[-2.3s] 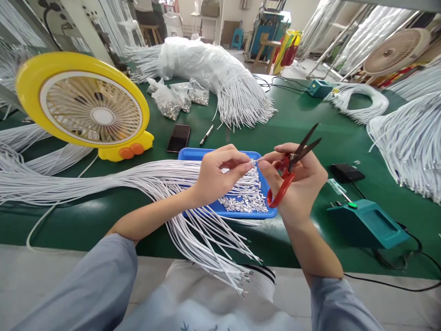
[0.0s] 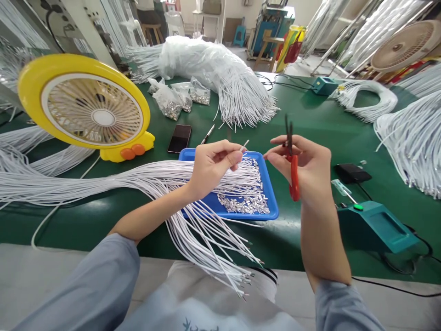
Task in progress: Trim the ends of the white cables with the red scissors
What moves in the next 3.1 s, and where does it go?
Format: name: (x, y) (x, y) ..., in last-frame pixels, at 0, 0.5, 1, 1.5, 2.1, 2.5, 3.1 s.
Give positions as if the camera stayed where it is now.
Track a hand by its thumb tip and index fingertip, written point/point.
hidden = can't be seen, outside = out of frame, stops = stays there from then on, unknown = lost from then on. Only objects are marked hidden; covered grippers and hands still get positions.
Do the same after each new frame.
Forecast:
red-handled scissors: (291, 156) (290, 162) (296, 165) (297, 162) (297, 170) (279, 204) (287, 203)
single white cable: (243, 149) (252, 171) (256, 172) (254, 167) (248, 158) (280, 255) hidden
left hand: (245, 152)/(247, 153) (257, 170)/(253, 182) (260, 176)/(255, 177) (257, 168)/(254, 180) (250, 163)/(247, 168) (280, 258)/(257, 249) (265, 268)/(256, 264)
right hand: (264, 157)/(271, 145) (254, 173)/(272, 157) (260, 169)/(277, 162) (261, 167)/(276, 157) (256, 174)/(279, 161) (265, 197)/(274, 194) (272, 194)/(280, 191)

